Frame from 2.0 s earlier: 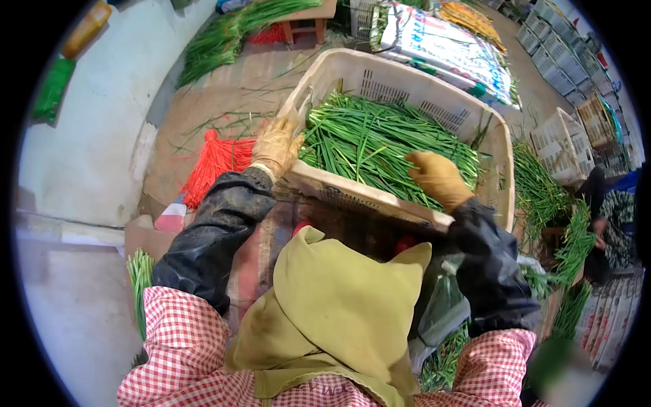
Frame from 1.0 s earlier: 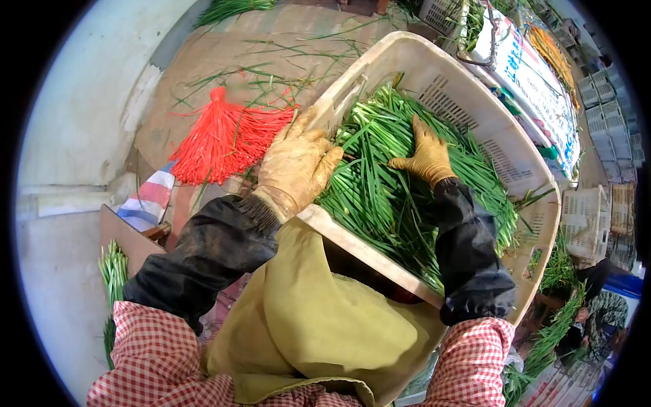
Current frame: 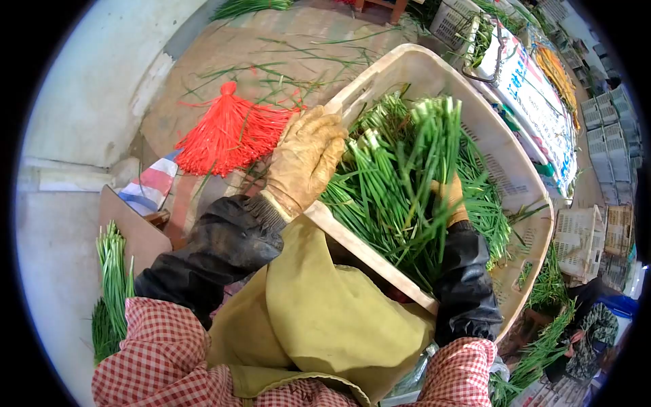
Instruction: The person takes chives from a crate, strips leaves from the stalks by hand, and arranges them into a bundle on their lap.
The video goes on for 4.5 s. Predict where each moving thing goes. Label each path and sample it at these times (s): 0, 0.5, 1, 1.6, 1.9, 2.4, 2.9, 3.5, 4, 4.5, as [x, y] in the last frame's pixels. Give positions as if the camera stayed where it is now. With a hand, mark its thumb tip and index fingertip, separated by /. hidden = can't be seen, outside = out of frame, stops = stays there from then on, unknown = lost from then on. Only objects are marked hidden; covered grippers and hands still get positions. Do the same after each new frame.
large bunch of green chives: [419, 173] [375, 177] [413, 171] [385, 172] [367, 179] [441, 177] [437, 174] [433, 178] [429, 183] [518, 159]
left hand: [340, 143]/[342, 128] [329, 131]/[341, 126] [329, 129]/[346, 133] [319, 133]/[333, 138] [327, 132]/[333, 129] [333, 130]/[341, 127] [396, 170]/[399, 165] unknown
right hand: [429, 180]/[436, 162] [380, 215]/[413, 162] [418, 186]/[425, 164] [395, 200]/[419, 162] [373, 224]/[404, 172] [438, 186]/[432, 177] [441, 194]/[436, 184] [495, 181]/[494, 173] [432, 199]/[430, 168] [550, 158]/[522, 137]

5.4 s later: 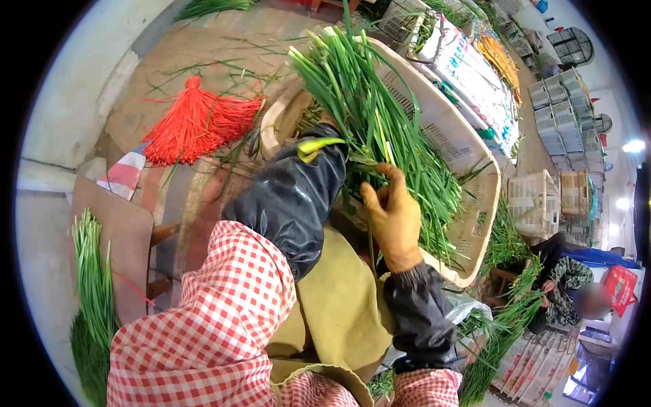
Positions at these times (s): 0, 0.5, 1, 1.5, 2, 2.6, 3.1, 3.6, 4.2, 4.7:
large bunch of green chives: [371, 122] [365, 110] [364, 127] [376, 124] [394, 144] [397, 167] [439, 159] [178, 309] [218, 289] [255, 282]
left hand: [352, 81]/[362, 87] [349, 79]/[362, 88] [358, 73]/[370, 86] [385, 72]/[390, 88] [368, 84]/[368, 100] [388, 124]/[396, 140] [453, 127]/[454, 142] [187, 319]/[231, 276] [227, 253]/[253, 243] [243, 251]/[271, 245]
right hand: [364, 188]/[379, 174] [354, 149]/[365, 137] [368, 8]/[367, 19] [424, 143]/[393, 151] [412, 150]/[401, 150] [426, 152]/[402, 154] [442, 141]/[434, 139] [207, 368]/[200, 293] [336, 400]/[341, 361] [489, 406]/[472, 404]

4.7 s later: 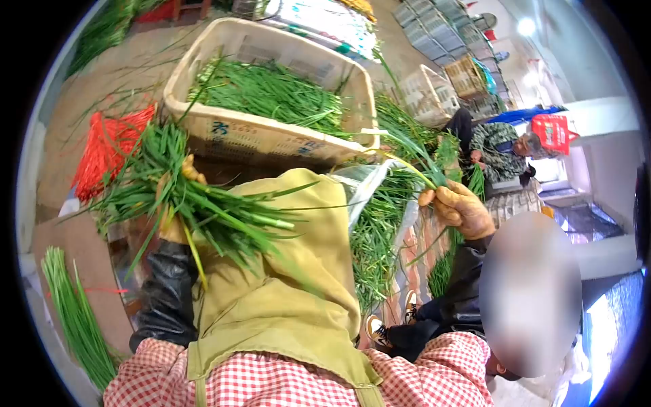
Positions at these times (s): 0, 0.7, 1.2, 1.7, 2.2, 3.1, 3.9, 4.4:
large bunch of green chives: [188, 193] [180, 195] [145, 166] [132, 192] [201, 38] [304, 191] [342, 161] [303, 234]
left hand: [171, 168]/[189, 155] [160, 184]/[178, 170] [130, 188]/[160, 166] [128, 267]/[152, 251] [144, 160]/[251, 134] [260, 208]/[277, 213] [246, 226]/[266, 205] [206, 253]/[248, 208]
right hand: [440, 188]/[424, 199] [198, 194]/[174, 162] [136, 138]/[135, 146] [126, 159]/[128, 158] unknown

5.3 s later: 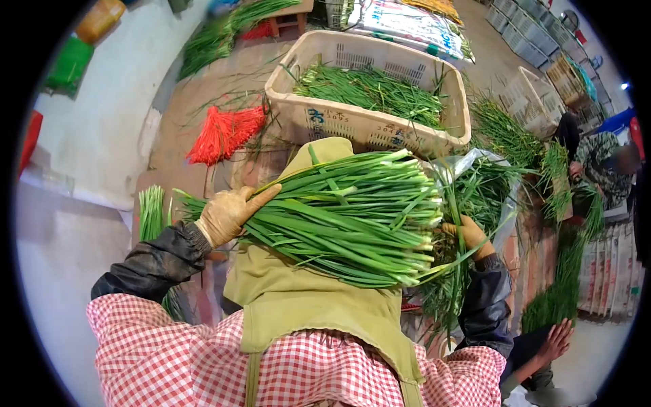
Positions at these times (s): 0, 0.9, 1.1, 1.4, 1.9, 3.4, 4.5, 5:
large bunch of green chives: [336, 219] [343, 223] [342, 218] [344, 206] [336, 213] [343, 206] [338, 214] [338, 214]
small handful of chives: hidden hidden hidden hidden hidden [455, 232] [470, 183] [455, 135]
left hand: [251, 220]/[274, 185] [254, 226]/[278, 184] [257, 221]/[281, 182] [259, 210]/[269, 169] [254, 208]/[269, 174] [254, 219]/[258, 186] [375, 130]/[391, 58] [439, 130]/[442, 132]
right hand: [447, 227]/[445, 223] [481, 206]/[483, 204] [474, 215]/[487, 207] [329, 206]/[333, 204] [482, 187]/[491, 181] [508, 230]/[502, 227] [546, 171]/[538, 167] [509, 207]/[504, 210]

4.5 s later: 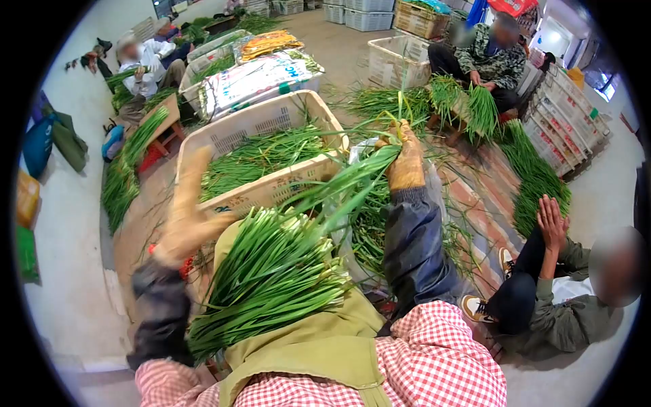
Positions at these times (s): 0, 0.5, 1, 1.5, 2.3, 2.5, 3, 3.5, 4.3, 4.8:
large bunch of green chives: [273, 275] [273, 275] [273, 275] [273, 275] [273, 275] [273, 275] [276, 304] [278, 288] [270, 295] [270, 295]
small handful of chives: [351, 183] [300, 164] [354, 156] [391, 167] [302, 140] [259, 130] hidden hidden [235, 220] [178, 225]
left hand: [231, 213]/[209, 156] [283, 173]/[292, 169] [339, 158]/[351, 155] [330, 143]/[338, 141] [266, 126]/[277, 66] [278, 152]/[229, 66] [233, 289]/[228, 272] [227, 277]/[230, 264] [245, 226]/[249, 214] [185, 206]/[194, 198]
right hand: [408, 119]/[398, 123] [416, 167]/[413, 173] [418, 128]/[396, 128] [487, 127]/[475, 134] [374, 79]/[382, 73] [239, 66]/[235, 74] [283, 266]/[275, 258] [399, 187]/[397, 179] [248, 193]/[250, 195] [309, 184]/[304, 191]

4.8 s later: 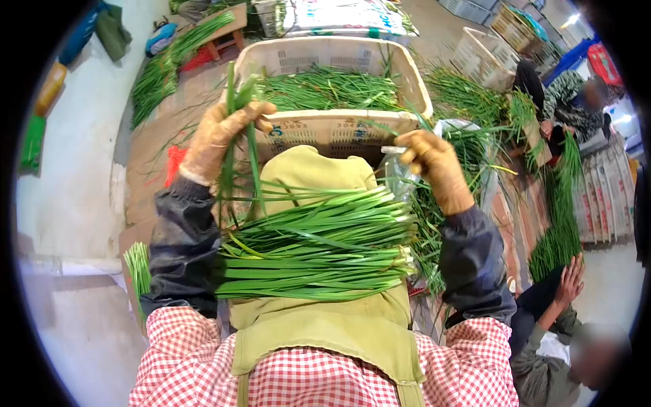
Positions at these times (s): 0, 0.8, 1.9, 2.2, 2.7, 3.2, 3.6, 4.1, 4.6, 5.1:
small handful of chives: [238, 127] [320, 137] [298, 143] [319, 160] [283, 134] [319, 156] [290, 139] [298, 145] [326, 171] [318, 168]
left hand: [263, 105]/[272, 101] [329, 152]/[337, 147] [317, 154]/[322, 155] [345, 165]/[351, 154] [306, 117]/[315, 112] [349, 159]/[354, 152] [313, 141]/[316, 138] [327, 145]/[330, 143] [361, 174]/[360, 170] [348, 160]/[357, 152]
right hand: [412, 141]/[401, 146] [396, 152]/[398, 154] [377, 185]/[379, 180] [382, 142]/[376, 148] [393, 149]/[391, 160] [405, 111]/[383, 101] [393, 178]/[393, 171] [393, 201]/[388, 190] [406, 150]/[395, 147] [470, 143]/[474, 138]

